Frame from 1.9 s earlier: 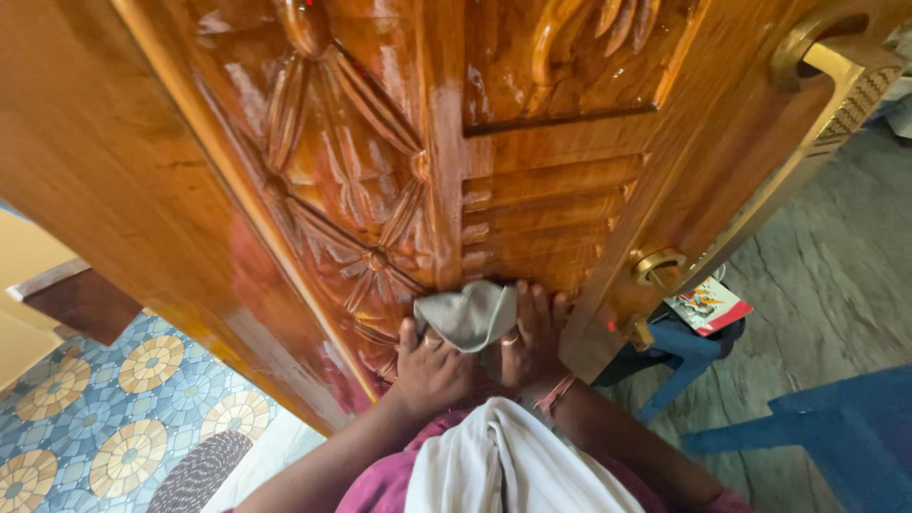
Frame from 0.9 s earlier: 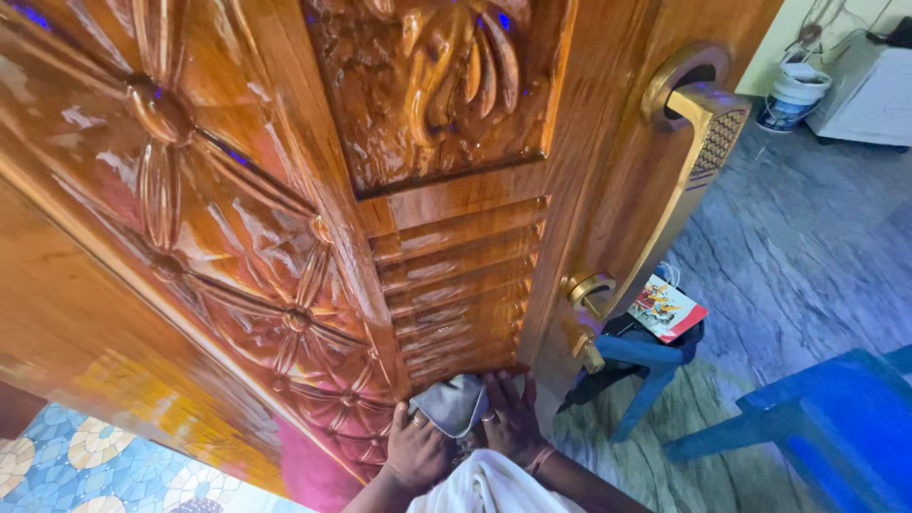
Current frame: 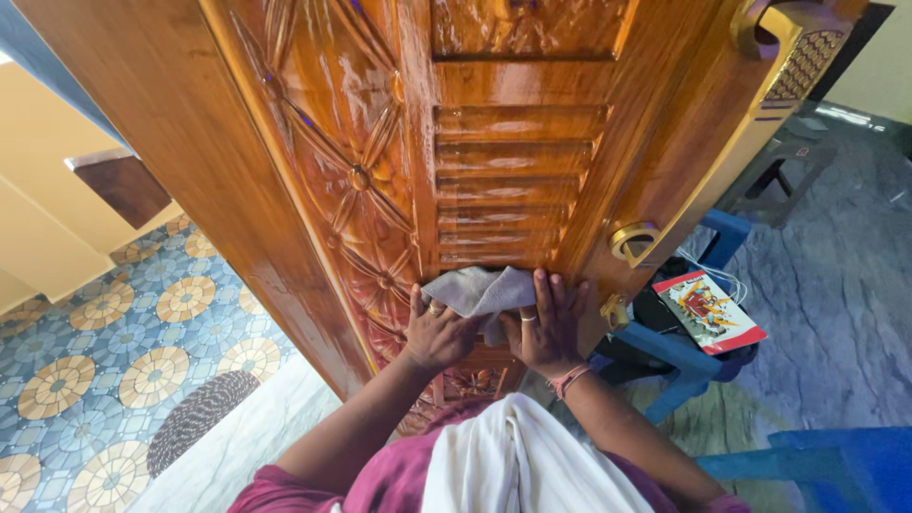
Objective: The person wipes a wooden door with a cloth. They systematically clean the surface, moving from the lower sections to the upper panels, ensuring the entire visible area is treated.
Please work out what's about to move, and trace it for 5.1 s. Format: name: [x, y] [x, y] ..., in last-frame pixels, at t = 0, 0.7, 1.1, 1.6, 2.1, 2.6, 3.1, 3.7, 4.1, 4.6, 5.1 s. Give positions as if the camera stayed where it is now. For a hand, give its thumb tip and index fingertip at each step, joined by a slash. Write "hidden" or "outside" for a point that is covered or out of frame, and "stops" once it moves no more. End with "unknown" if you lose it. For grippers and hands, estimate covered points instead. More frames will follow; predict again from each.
grey cleaning cloth: [482, 292] [478, 274] [500, 106] [418, 229] [495, 152] [411, 120] [371, 221] [347, 268] [218, 79] [353, 302] [357, 58]
left hand: [475, 320]/[489, 303] [479, 305]/[478, 277] [506, 165]/[489, 130] [431, 251]/[418, 214] [486, 207]/[490, 168] [406, 162]/[378, 126] [367, 249]/[354, 219] [344, 291]/[324, 256] [236, 124]/[216, 90] [337, 325]/[339, 292] [335, 137]/[317, 59]
right hand: [501, 316]/[520, 282] [506, 294]/[522, 262] [534, 174]/[585, 127] [441, 259]/[453, 240] [495, 208]/[547, 154] [436, 178]/[478, 108] [402, 247]/[421, 201] [369, 288]/[380, 272] [292, 151]/[324, 116] [387, 297]/[397, 292] [431, 117]/[481, 34]

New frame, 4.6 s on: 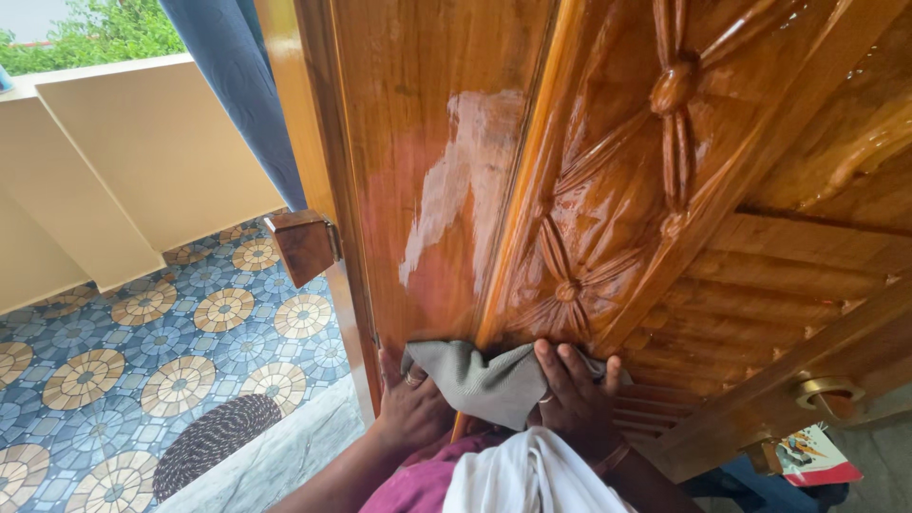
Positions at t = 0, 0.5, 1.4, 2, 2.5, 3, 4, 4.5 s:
grey cleaning cloth: [487, 379] [669, 185] [759, 208] [638, 265] [598, 312] [743, 151] [660, 355] [650, 332]
left hand: [460, 397]/[470, 364] [604, 248]/[614, 173] [632, 281]/[697, 255] [485, 373]/[459, 357] [474, 383]/[462, 362] [465, 381]/[462, 365] [471, 379]/[475, 369] [471, 383]/[476, 373]
right hand: [534, 386]/[540, 379] [740, 260]/[865, 209] [625, 247]/[714, 186] [545, 292]/[592, 229] [537, 328]/[555, 286] [620, 220]/[728, 105] [640, 375]/[641, 330] [580, 362]/[607, 319]

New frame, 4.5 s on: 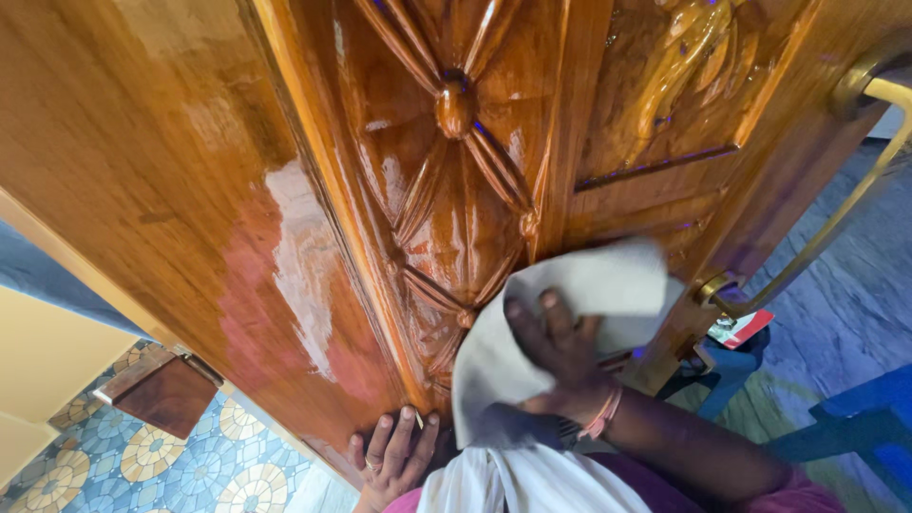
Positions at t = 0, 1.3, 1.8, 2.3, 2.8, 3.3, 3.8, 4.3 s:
grey cleaning cloth: [563, 316] [631, 352] [676, 225] [713, 147] [625, 243] [495, 327] [367, 417] [619, 301]
left hand: [433, 430]/[432, 421] [430, 427]/[434, 421] [433, 428]/[429, 420] [432, 429]/[427, 422] [429, 432]/[431, 422] [438, 441]/[428, 432] [423, 474]/[418, 457] [415, 440]/[423, 425]
right hand: [516, 373]/[521, 322] [547, 365]/[576, 309] [559, 320]/[610, 259] [669, 190]/[794, 108] [563, 284]/[605, 230] [462, 362]/[456, 293] [356, 430]/[304, 426] [494, 323]/[508, 275]

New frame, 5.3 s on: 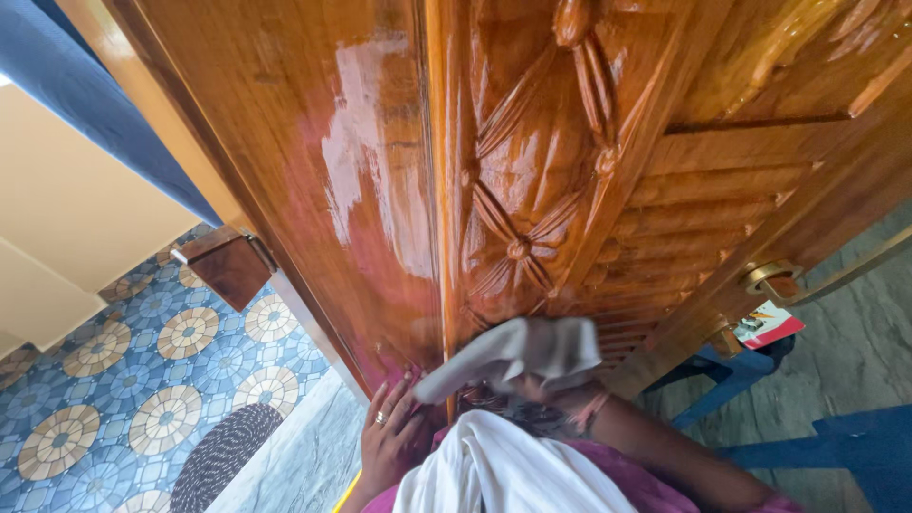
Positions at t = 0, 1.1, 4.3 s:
grey cleaning cloth: [520, 356] [610, 290] [770, 81]
left hand: [430, 422]/[429, 411] [598, 328]/[577, 287] unknown
right hand: [504, 383]/[492, 343] [592, 321]/[588, 266] [778, 98]/[862, 3]

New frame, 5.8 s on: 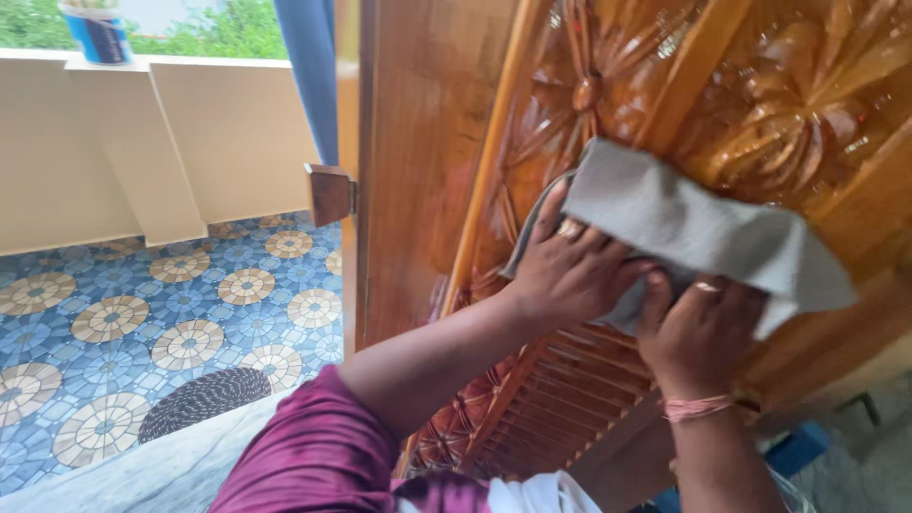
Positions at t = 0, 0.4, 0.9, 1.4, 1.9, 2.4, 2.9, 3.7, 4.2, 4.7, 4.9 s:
grey cleaning cloth: [677, 239] [600, 369] [619, 127] [613, 346] [608, 321] [634, 243] [624, 274] [671, 250] [638, 324] [704, 265] [665, 322]
left hand: [639, 278]/[632, 238] [560, 383]/[575, 349] [544, 136]/[495, 77] [586, 366]/[567, 333] [584, 346]/[559, 306] [599, 277]/[590, 240] [599, 306]/[588, 267] [648, 290]/[637, 247] [626, 347]/[618, 311] [691, 298]/[686, 259] [652, 337]/[651, 303]
right hand: [649, 287]/[691, 279] [571, 373]/[598, 337] [579, 205]/[604, 148] [591, 379]/[641, 347] [582, 350]/[621, 314] [601, 298]/[637, 281] [595, 318]/[633, 283] [653, 295]/[692, 265] [625, 359]/[687, 336] [671, 334]/[751, 308] [637, 375]/[707, 355]

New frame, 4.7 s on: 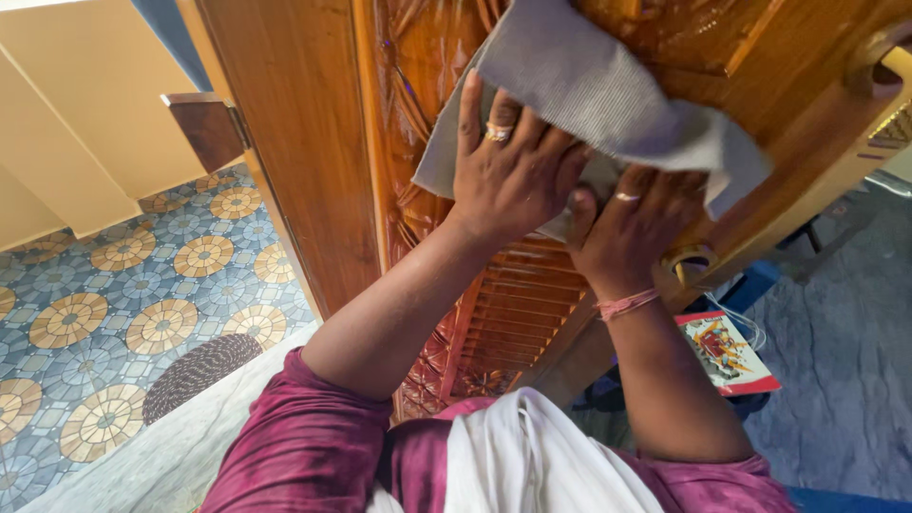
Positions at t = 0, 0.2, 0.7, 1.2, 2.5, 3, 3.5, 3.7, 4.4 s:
grey cleaning cloth: [598, 107] [573, 183] [597, 175] [614, 124] [553, 120] [560, 77] [571, 16] [552, 96] [504, 233]
left hand: [590, 148]/[579, 105] [563, 202]/[556, 166] [563, 200]/[552, 167] [572, 157]/[566, 116] [519, 141]/[504, 82] outside unknown
right hand: [580, 193]/[652, 144] [556, 244]/[617, 206] [576, 210]/[643, 165] [579, 174]/[624, 128] [516, 185]/[538, 135] unknown

